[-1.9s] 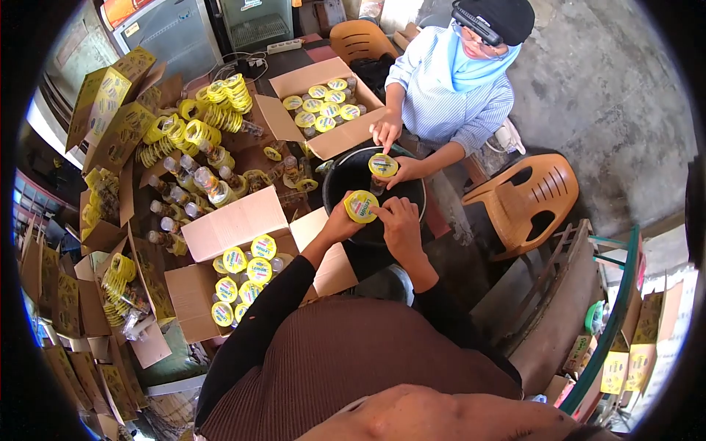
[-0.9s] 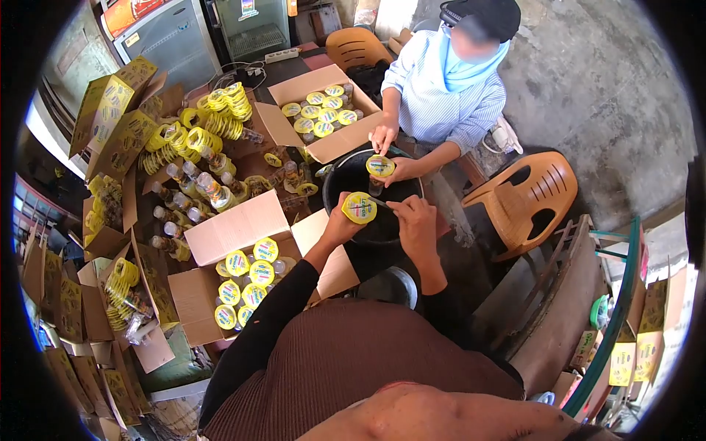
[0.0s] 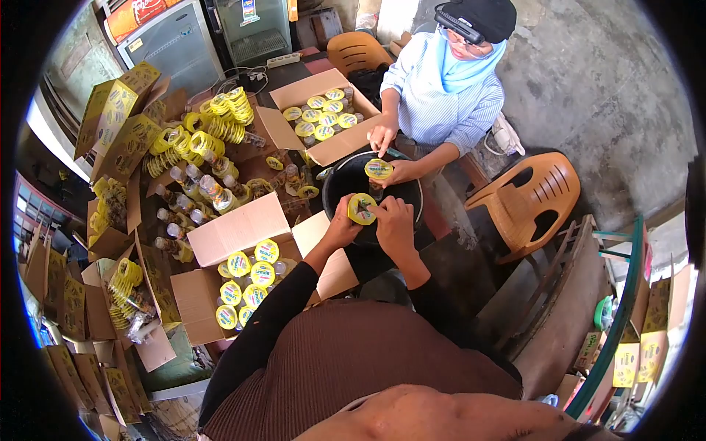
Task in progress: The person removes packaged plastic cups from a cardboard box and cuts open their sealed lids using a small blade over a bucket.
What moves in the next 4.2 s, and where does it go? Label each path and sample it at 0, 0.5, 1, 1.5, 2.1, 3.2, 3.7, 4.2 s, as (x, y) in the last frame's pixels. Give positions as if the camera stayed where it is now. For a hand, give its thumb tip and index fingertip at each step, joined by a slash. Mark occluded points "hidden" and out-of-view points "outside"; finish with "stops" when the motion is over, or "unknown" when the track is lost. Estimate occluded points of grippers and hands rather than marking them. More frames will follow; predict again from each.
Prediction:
clear plastic cup with yellow lid: (361, 209) (356, 205) (348, 195) (346, 214) (349, 217) (353, 204) (352, 207) (349, 221)
small knife blade: (372, 208) (382, 212) (403, 217) (391, 221) (379, 224) stops
left hand: (363, 220)/(357, 190) (365, 214)/(354, 188) (351, 208)/(341, 177) (343, 231)/(347, 193) (343, 224)/(341, 205) (341, 219)/(348, 203) (344, 217)/(340, 200) (338, 229)/(333, 214)
right hand: (378, 211)/(370, 204) (399, 216)/(391, 209) (415, 224)/(412, 216) (403, 226)/(399, 218) (385, 225)/(380, 221) stops

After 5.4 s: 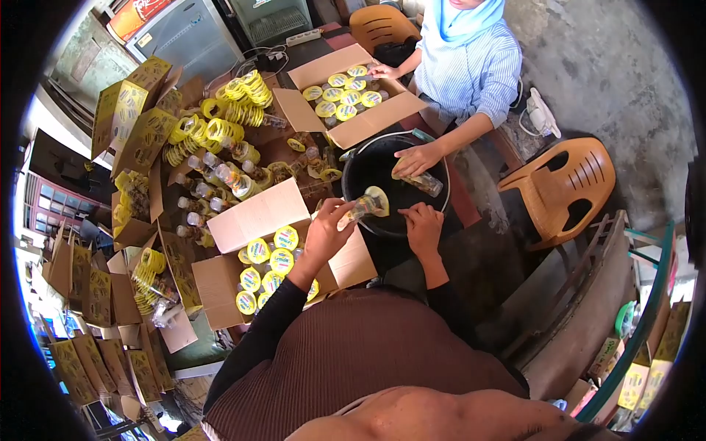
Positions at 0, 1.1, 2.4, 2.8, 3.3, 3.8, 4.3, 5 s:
clear plastic cup with yellow lid: (364, 206) (285, 159) hidden hidden hidden hidden hidden hidden
clear plastic cup with yellow lid: hidden (306, 256) hidden (311, 258) (287, 241) (326, 213) (380, 206) (380, 204)
left hand: (352, 222)/(353, 202) (284, 178)/(275, 157) (311, 251)/(310, 249) (307, 261)/(306, 255) (293, 249)/(294, 230) (349, 227)/(347, 202) (391, 218)/(389, 191) (386, 218)/(388, 189)
right hand: (406, 213)/(402, 209) (405, 213)/(401, 209) (404, 214)/(400, 210) (404, 214)/(400, 209) (404, 218)/(400, 214) (422, 222)/(417, 214) (418, 221)/(410, 206) (407, 213)/(398, 201)

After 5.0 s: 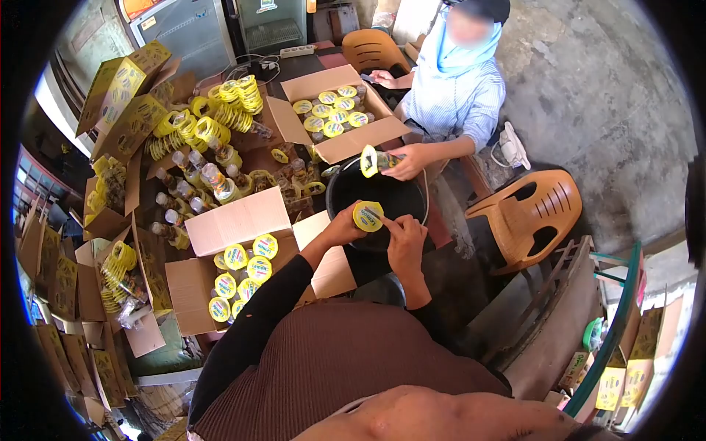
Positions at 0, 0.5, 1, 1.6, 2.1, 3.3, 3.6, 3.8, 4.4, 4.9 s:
clear plastic cup with yellow lid: (367, 217) (371, 218) (371, 219) (374, 221) (375, 205) (371, 223) (377, 218) stops
small knife blade: (378, 216) (383, 222) (384, 221) (385, 217) (419, 213) (407, 223) (400, 226) (392, 229) (385, 236) (384, 235)
left hand: (368, 232)/(372, 204) (371, 232)/(372, 207) (367, 235)/(375, 210) (370, 234)/(378, 208) (371, 220)/(374, 193) (345, 224)/(348, 208) (344, 225)/(358, 212) (341, 225)/(356, 213) (339, 227)/(348, 216) (348, 228)/(354, 208)
right hand: (392, 227)/(384, 215) (399, 227)/(388, 219) (397, 224)/(386, 218) (398, 219)/(390, 214) (435, 221)/(429, 211) (420, 233)/(415, 223) (413, 235)/(407, 226) (407, 238)/(400, 230) (400, 244)/(393, 238) (400, 243)/(393, 236)

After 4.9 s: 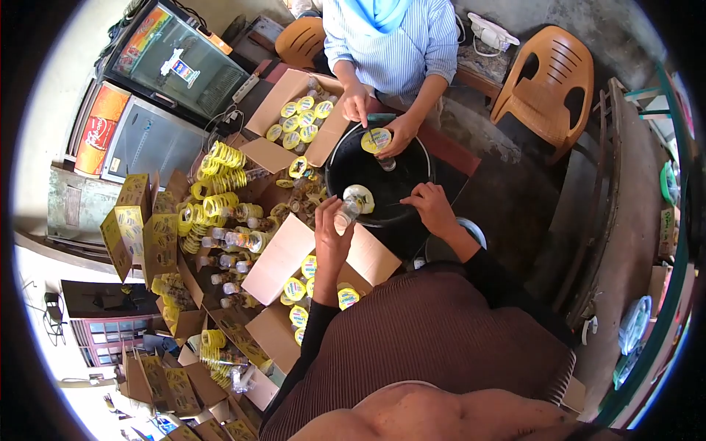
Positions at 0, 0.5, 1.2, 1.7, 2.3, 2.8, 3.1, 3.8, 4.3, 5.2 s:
clear plastic cup with yellow lid: (353, 204) (360, 203) (355, 206) (347, 208) (347, 213) (341, 221) (321, 222) (336, 225) (298, 209) hidden
left hand: (353, 219)/(345, 200) (351, 220)/(347, 205) (354, 226)/(351, 211) (346, 226)/(338, 209) (345, 234)/(329, 219) (343, 241)/(325, 230) (325, 242)/(315, 235) (338, 241)/(321, 233) (305, 224)/(294, 224) (364, 302)/(345, 278)
right hand: (416, 201)/(405, 199) (417, 204)/(404, 201) (413, 202)/(403, 199) (412, 202)/(402, 198) (410, 206)/(400, 203) (394, 201)/(384, 196) stops

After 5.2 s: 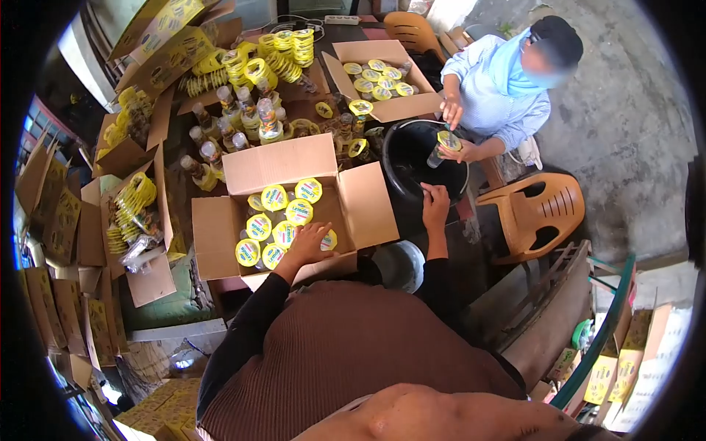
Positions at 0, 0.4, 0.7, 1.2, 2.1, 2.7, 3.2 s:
clear plastic cup with yellow lid: (325, 239) (326, 237) (308, 219) (334, 176) (427, 171) stops
small knife blade: (420, 184) (420, 184) (421, 184) (422, 183) (438, 173) (429, 176) (427, 180)
left hand: (333, 254)/(330, 222) (326, 250)/(326, 217) (310, 228)/(297, 197) (338, 185)/(319, 159) (421, 184)/(420, 158) stops
right hand: (425, 189)/(423, 181) (425, 188)/(423, 181) (426, 188)/(424, 182) (427, 188)/(425, 181) (443, 184)/(446, 172) (435, 191)/(435, 179) (433, 187)/(429, 179)

